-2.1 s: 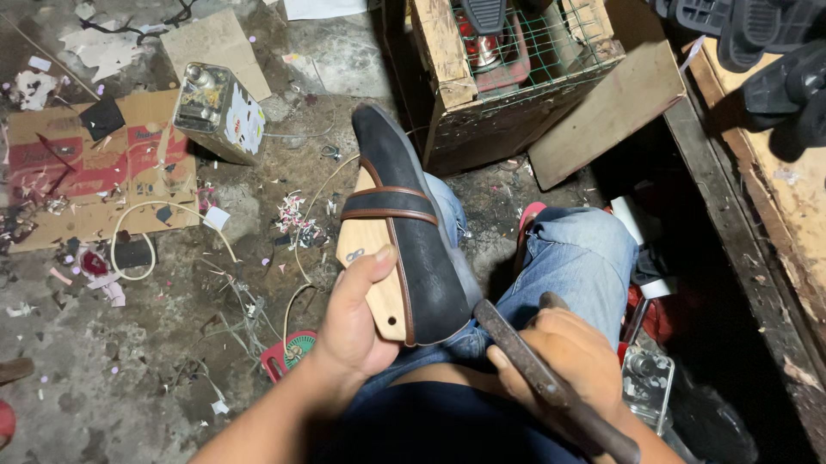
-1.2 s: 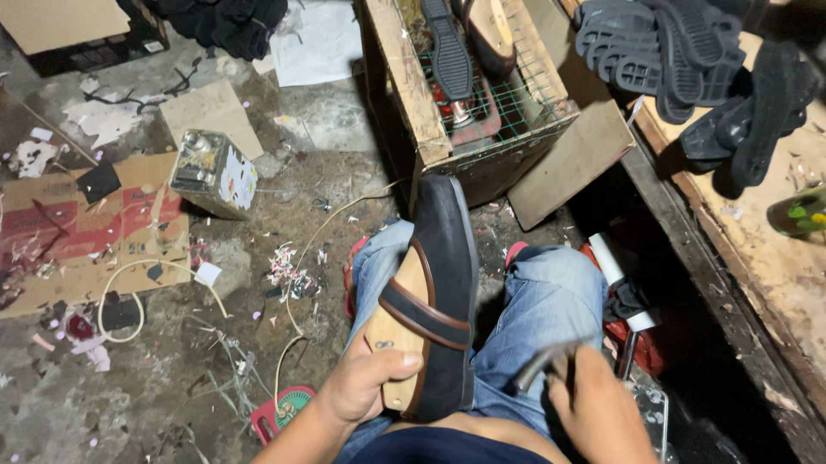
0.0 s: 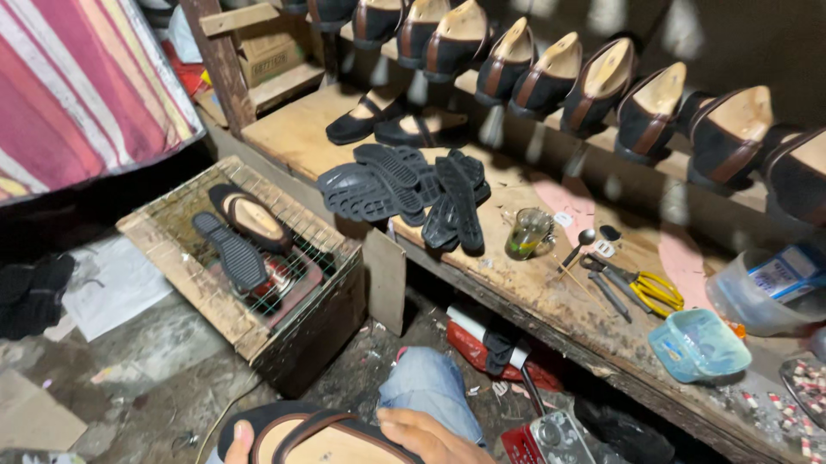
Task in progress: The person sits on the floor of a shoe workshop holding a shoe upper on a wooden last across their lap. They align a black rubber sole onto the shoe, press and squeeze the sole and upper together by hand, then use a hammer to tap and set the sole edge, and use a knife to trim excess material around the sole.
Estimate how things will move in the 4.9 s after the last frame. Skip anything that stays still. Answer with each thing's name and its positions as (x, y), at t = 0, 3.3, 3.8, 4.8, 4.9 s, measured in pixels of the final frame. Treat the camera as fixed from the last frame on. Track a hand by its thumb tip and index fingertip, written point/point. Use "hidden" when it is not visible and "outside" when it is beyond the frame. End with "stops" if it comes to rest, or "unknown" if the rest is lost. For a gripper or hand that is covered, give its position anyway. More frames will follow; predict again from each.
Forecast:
cobbler's hammer with wooden handle: outside outside outside (585, 286) (584, 286)
black strap shoe on last with pink underside: hidden (568, 282) (320, 402) outside (278, 463)
left hand: (259, 417)/(267, 392) (382, 407)/(399, 351) (322, 424)/(318, 385) outside outside/(279, 455)
right hand: (420, 457)/(396, 423) (616, 368)/(710, 309) outside (554, 295)/(581, 284) (562, 293)/(585, 278)

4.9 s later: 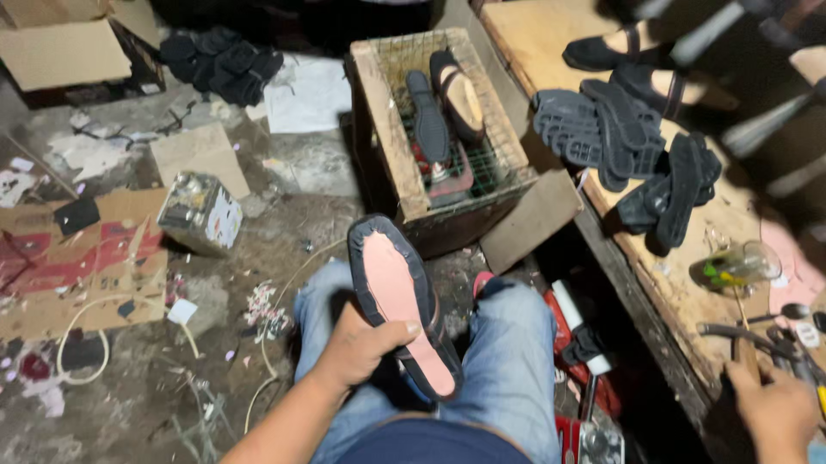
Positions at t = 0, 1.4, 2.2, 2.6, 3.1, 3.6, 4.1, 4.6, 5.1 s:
cobbler's hammer with wooden handle: (745, 353) hidden hidden (712, 324) stops
black strap shoe on last with pink underside: (400, 307) (400, 132) (461, 101) stops
black strap shoe on last with pink underside: (457, 97) (507, 149) (381, 265) (367, 270) (363, 267) (371, 264) (407, 254) (417, 262) (412, 257)
black ribbed rubber sole: (427, 117) (427, 117) (424, 104) (427, 102) (427, 190) (430, 182) stops
black ribbed rubber sole: (679, 191) (679, 191) (679, 191) (679, 191) (679, 191) (679, 196) (629, 159) (469, 140) (435, 111)
left hand: (408, 329)/(417, 303) (378, 141)/(403, 129) (345, 260)/(390, 264) (340, 258)/(384, 263) (338, 243)/(387, 259) (349, 235)/(396, 247) (378, 230)/(423, 231) (381, 246)/(425, 256) (392, 279)/(406, 273)
right hand: (722, 344)/(758, 348) (519, 193)/(526, 170) (425, 152)/(439, 126) (433, 141)/(435, 127) (447, 236)/(445, 229) (654, 243)/(708, 235) (675, 191)/(687, 179) (465, 96)/(477, 79) (416, 60)/(432, 24)

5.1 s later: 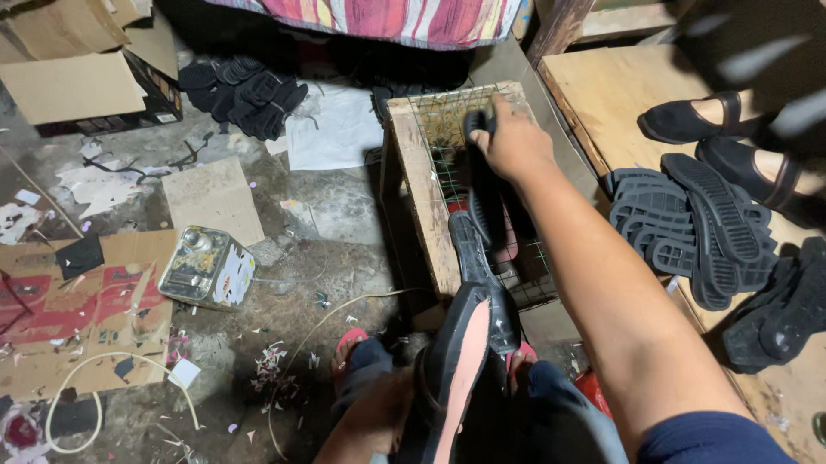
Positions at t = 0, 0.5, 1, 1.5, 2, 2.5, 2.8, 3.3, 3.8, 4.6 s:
black strap shoe on last with pink underside: (454, 374) (433, 384) (381, 431) (363, 422) outside outside outside outside outside outside
black ribbed rubber sole: (478, 268) (479, 266) outside outside (526, 457) (448, 450) (439, 445) (435, 452) (432, 463) (431, 461)
left hand: (430, 404)/(446, 393) (405, 405)/(446, 383) (304, 385)/(375, 365) (331, 383)/(339, 328) (391, 429)/(409, 371) outside/(434, 377) (444, 458)/(426, 373) (434, 457)/(422, 378) outside/(415, 389) outside/(418, 394)
right hand: (469, 130)/(491, 88) (504, 339)/(497, 305) outside outside/(602, 437) outside/(541, 454) (474, 459)/(456, 433) (465, 457)/(449, 432) outside/(444, 438) outside/(444, 453) outside/(442, 447)

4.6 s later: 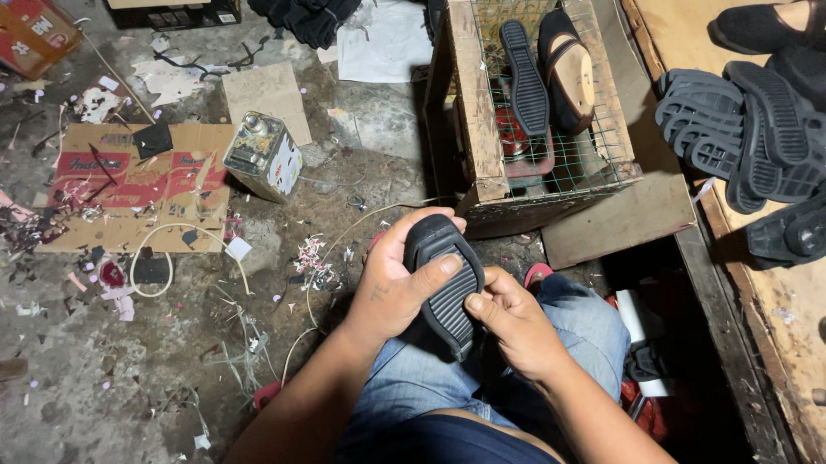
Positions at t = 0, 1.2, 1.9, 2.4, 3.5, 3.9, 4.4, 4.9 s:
black strap shoe on last with pink underside: (436, 271) (417, 265) (418, 265) (400, 280) (431, 337) (446, 327) (438, 340) (440, 339)
black ribbed rubber sole: (450, 293) (426, 254) (425, 253) (408, 268) (445, 357) (458, 360) (448, 373) (447, 374)
left hand: (452, 261)/(448, 216) (379, 185)/(386, 187) (361, 184)/(367, 183) (355, 214)/(341, 205) (389, 421)/(398, 352) (402, 354)/(425, 314) (473, 270)/(487, 270) (464, 274)/(477, 282)
right hand: (472, 297)/(460, 286) (466, 326)/(466, 272) (468, 323)/(481, 269) (461, 335)/(475, 276) (504, 313)/(506, 291) (511, 343)/(513, 311) (492, 354)/(494, 320) (487, 357)/(500, 328)

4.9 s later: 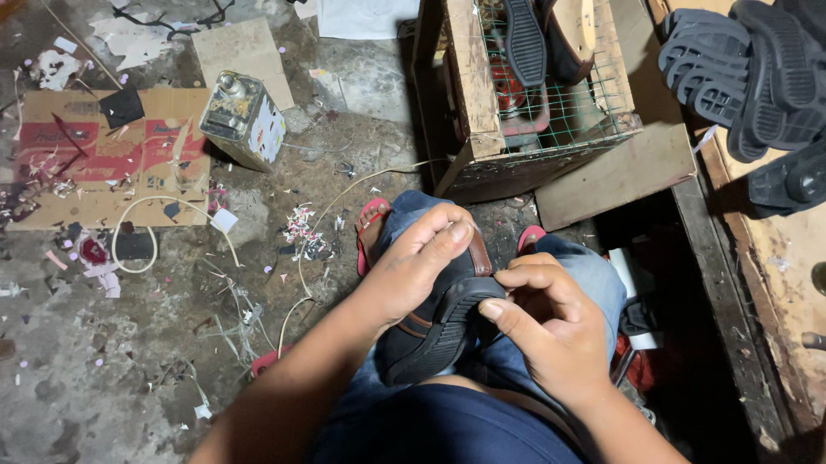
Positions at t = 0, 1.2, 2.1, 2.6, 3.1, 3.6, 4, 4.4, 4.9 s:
black strap shoe on last with pink underside: (439, 296) (443, 301) (430, 267) (386, 216) (393, 227) (401, 260) (388, 264) (425, 283) (419, 254)
black ribbed rubber sole: (447, 331) (446, 339) (454, 300) (412, 240) (416, 248) (420, 287) (420, 287) (430, 261) (420, 237)
left hand: (462, 229)/(475, 238) (460, 257)/(472, 256) (454, 330)/(440, 238) (405, 264)/(384, 176) (416, 268)/(392, 190) (420, 298)/(403, 229) (400, 283)/(376, 227) (331, 231)/(330, 212) (358, 256)/(354, 217)
right hand: (487, 313)/(500, 282) (483, 334)/(497, 304) (467, 315)/(480, 282) (423, 253)/(422, 220) (426, 258)/(432, 222) (434, 290)/(437, 263) (413, 307)/(431, 248) (493, 309)/(537, 253) (550, 273)/(568, 243)

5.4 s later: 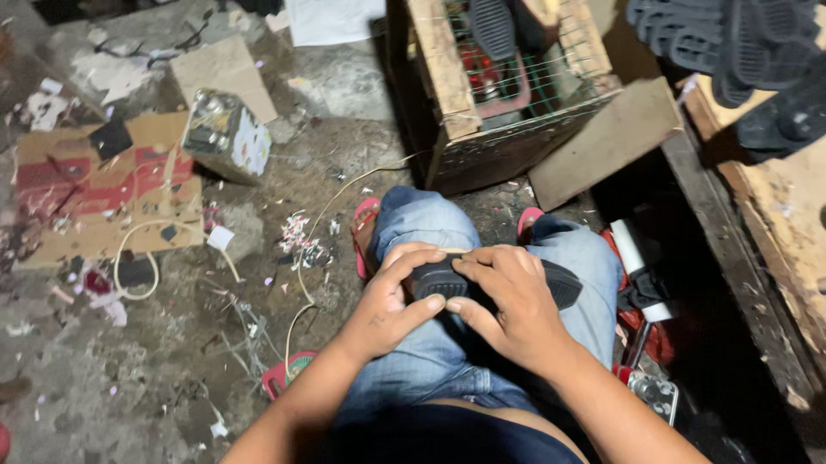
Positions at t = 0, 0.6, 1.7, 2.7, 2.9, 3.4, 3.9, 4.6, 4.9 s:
left hand: (438, 305)/(441, 260) (434, 312)/(436, 268) (434, 294)/(438, 263) (448, 287)/(442, 251) (448, 283)/(444, 250) (446, 286)/(444, 253) (451, 299)/(442, 257) (448, 286)/(442, 256) (447, 278)/(442, 250)
right hand: (454, 307)/(461, 266) (453, 310)/(465, 293) (451, 301)/(473, 274) (494, 298)/(504, 272) (495, 288)/(508, 275) (491, 282)/(524, 258) (469, 294)/(474, 276) (470, 287)/(495, 242) (513, 286)/(526, 257)

